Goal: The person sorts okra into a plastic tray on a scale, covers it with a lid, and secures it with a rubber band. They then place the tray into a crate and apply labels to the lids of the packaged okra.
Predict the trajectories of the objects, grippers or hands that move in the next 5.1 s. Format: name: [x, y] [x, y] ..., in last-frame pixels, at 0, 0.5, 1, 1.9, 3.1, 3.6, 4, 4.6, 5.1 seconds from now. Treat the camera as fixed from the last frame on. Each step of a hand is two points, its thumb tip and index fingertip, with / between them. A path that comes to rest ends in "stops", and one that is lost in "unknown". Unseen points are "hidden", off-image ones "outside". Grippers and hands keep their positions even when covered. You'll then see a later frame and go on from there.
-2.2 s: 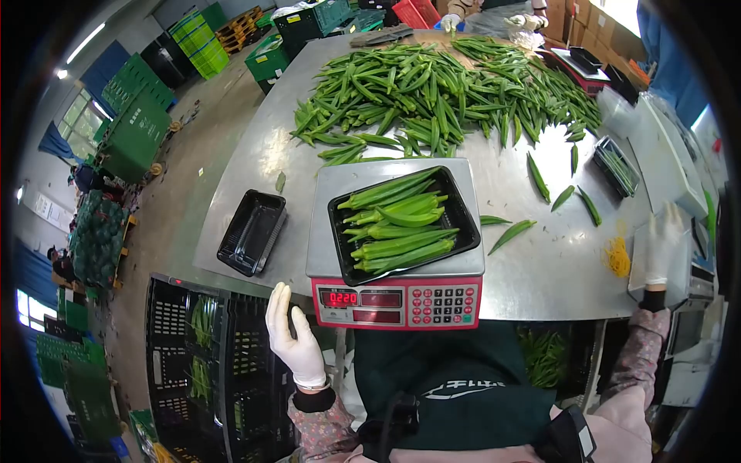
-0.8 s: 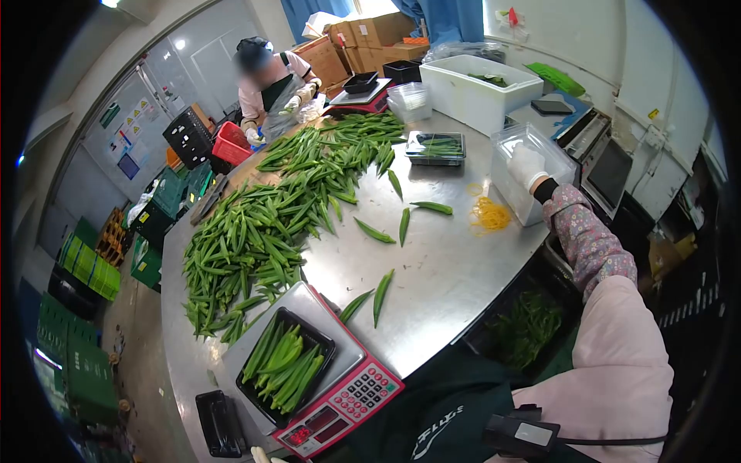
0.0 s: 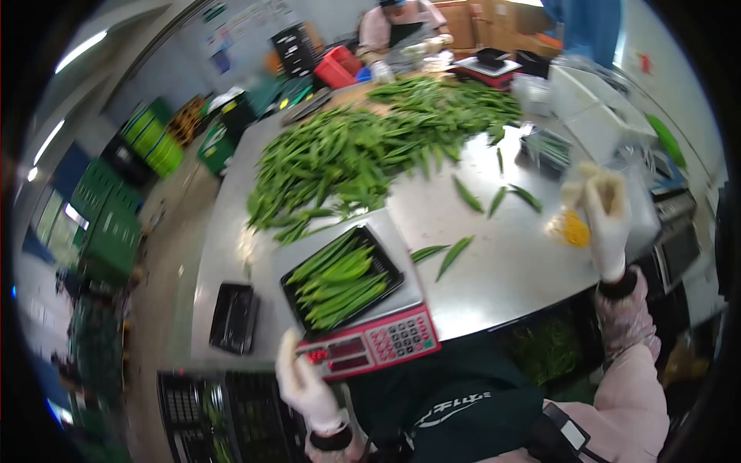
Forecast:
black tray of okra: [342, 281] [342, 281] [336, 288] [339, 289] [351, 319] [385, 324] [438, 319] [397, 363] [336, 346]
clear plastic lid: [596, 197] [338, 263] [337, 285] [339, 287] [351, 317] [384, 323] [442, 311] [399, 357] [337, 341]
yellow rubber band: hidden hidden hidden hidden [565, 213] [571, 199] [533, 227] [396, 308] [319, 349]
left hand: [303, 358]/[291, 337] [308, 308]/[282, 291] [301, 321]/[280, 306] [301, 278]/[306, 280] [327, 340]/[343, 326] [361, 348]/[371, 332] [405, 361]/[415, 330] [372, 394]/[376, 351] [305, 374]/[312, 351]
right hand: [588, 187]/[590, 182] [397, 242]/[396, 226] [376, 273]/[384, 252] [385, 263]/[364, 245] [568, 204]/[570, 203] [567, 197]/[567, 203] [461, 300]/[449, 298] [412, 306]/[374, 290] [397, 352]/[376, 338]

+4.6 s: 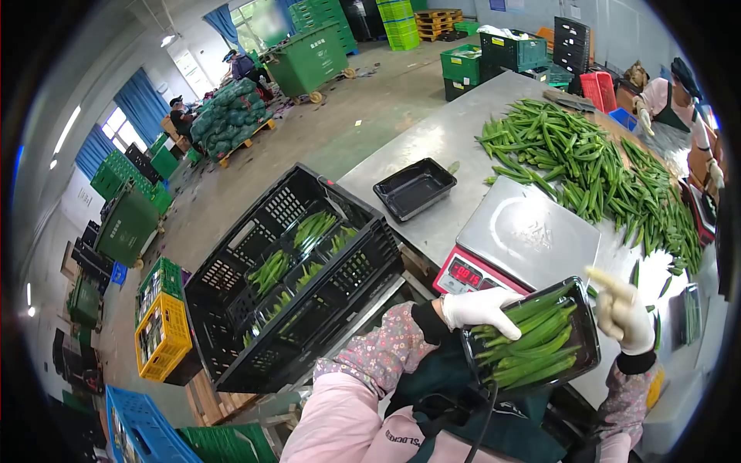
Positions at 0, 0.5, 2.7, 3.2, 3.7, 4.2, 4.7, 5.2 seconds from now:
black tray of okra: [530, 339] [516, 282] hidden hidden [226, 307] stops
clear plastic lid: [530, 337] [516, 281] hidden hidden [226, 304] stops
yellow rubber band: [596, 299] [522, 274] hidden hidden hidden hidden hidden hidden
lidded okra tray with rubber band: [687, 315] [687, 315] [687, 315] [666, 289] [615, 240] [534, 244] stops
left hand: [515, 342]/[538, 315] [490, 280]/[500, 270] unknown
right hand: [613, 306]/[591, 274] [568, 328]/[569, 305] unknown

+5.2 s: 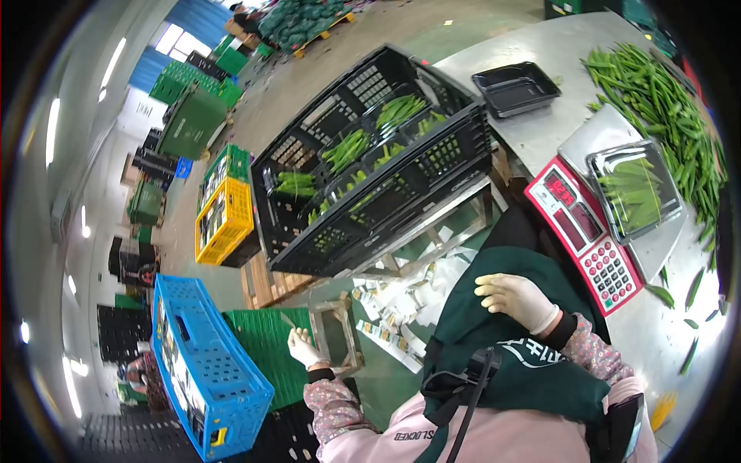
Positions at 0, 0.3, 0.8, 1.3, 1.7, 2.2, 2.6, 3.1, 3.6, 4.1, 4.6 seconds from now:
left hand: [292, 332]/[293, 327] [342, 390]/[345, 389] [389, 389]/[393, 389] [405, 373]/[410, 372] [428, 355]/[434, 355] [426, 316]/[431, 316] [416, 297]/[417, 296] [400, 291]/[400, 292] [399, 284]/[408, 283] [402, 289]/[405, 287] [409, 276]/[401, 279]

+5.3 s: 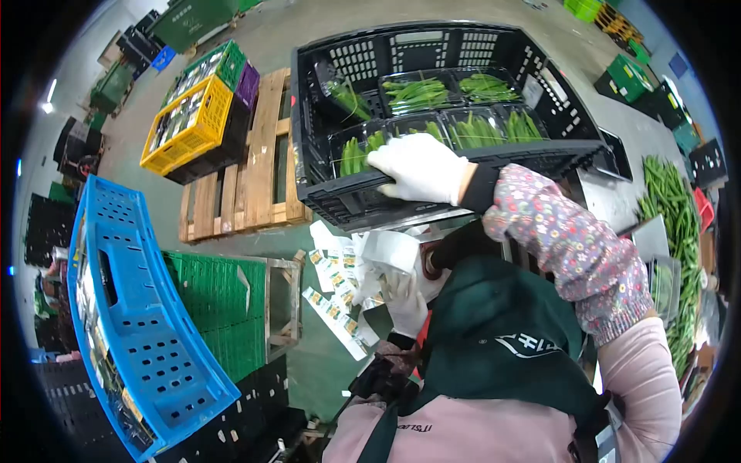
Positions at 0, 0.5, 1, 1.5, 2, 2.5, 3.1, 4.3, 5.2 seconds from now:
strip of product labels: [389, 252] [509, 247] [611, 242] [639, 284] [624, 292] [613, 272] [613, 248] [582, 208] [564, 240]
green, yellow and white label: hidden hidden [608, 232] [635, 268] [691, 288] [667, 282] stops
green, yellow and white label: hidden hidden hidden hidden [603, 288] [593, 264] [599, 243] [560, 190] [536, 192]
left hand: [416, 292]/[412, 273] [510, 289]/[521, 273] [609, 250]/[612, 192] [627, 267]/[629, 265] [609, 290]/[607, 289] [600, 269]/[597, 270] [604, 246]/[597, 245] [569, 203]/[572, 187] [515, 201]/[516, 180]
right hand: [387, 190]/[384, 167] [536, 246]/[535, 241] [584, 260]/[580, 253] [646, 288]/[644, 267] [698, 294]/[692, 292] [668, 288]/[672, 286] [611, 329]/[605, 287] [619, 405]/[604, 405] [615, 210]/[627, 179]

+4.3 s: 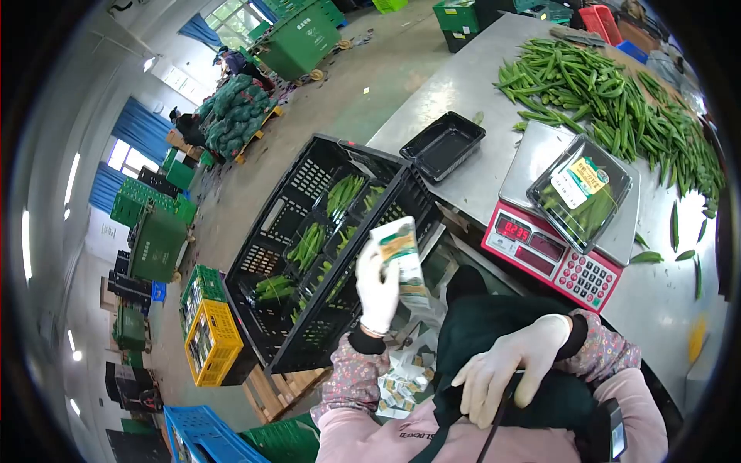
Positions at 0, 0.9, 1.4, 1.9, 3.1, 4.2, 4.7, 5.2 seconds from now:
strip of product labels: [402, 260] [384, 309] hidden hidden [316, 384] [304, 381] [316, 375] [305, 382]
green, yellow and white label: [399, 249] [361, 292] hidden hidden [280, 292] [274, 300] stops
green, yellow and white label: hidden hidden hidden hidden [328, 387] [318, 381] [292, 289] [320, 255]
green, yellow and white label: hidden hidden hidden hidden hidden hidden [321, 367] [312, 385]
left hand: [395, 264]/[388, 251] [355, 304]/[345, 292] unknown
right hand: [520, 413]/[487, 423] [369, 277]/[363, 240] unknown

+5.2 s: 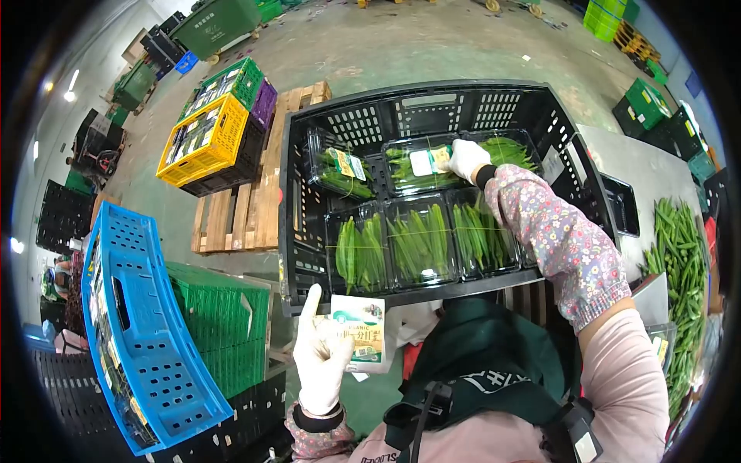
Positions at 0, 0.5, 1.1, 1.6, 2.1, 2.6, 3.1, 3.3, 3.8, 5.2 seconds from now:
strip of product labels: [358, 332] [364, 328] [390, 325] [416, 356] [404, 325] [381, 341] [361, 335] [353, 347] [347, 348] [422, 309]
green, yellow and white label: [358, 336] [363, 329] [415, 251] [505, 145] [504, 148] stops
green, yellow and white label: hidden hidden hidden [410, 370] [402, 334] [385, 336] [356, 215] [348, 243] [352, 248] [352, 248]
green, yellow and white label: hidden hidden hidden hidden hidden hidden [362, 329] [353, 349] [345, 351] [383, 249]
left hand: [353, 336]/[323, 295] [356, 321]/[354, 313] [388, 326]/[384, 326] [400, 349]/[389, 296] [379, 316]/[382, 305] [377, 328]/[376, 313] [353, 357]/[350, 351] [353, 364]/[337, 333] [344, 351]/[339, 343] [400, 317]/[394, 315]
right hand: [439, 168]/[456, 154] [388, 220]/[388, 206] [433, 227]/[426, 219] [503, 149]/[516, 150] [456, 151]/[459, 150] [387, 325]/[381, 298] [354, 203]/[369, 188] [349, 244]/[355, 216] [335, 242]/[335, 222] [357, 226]/[365, 226]

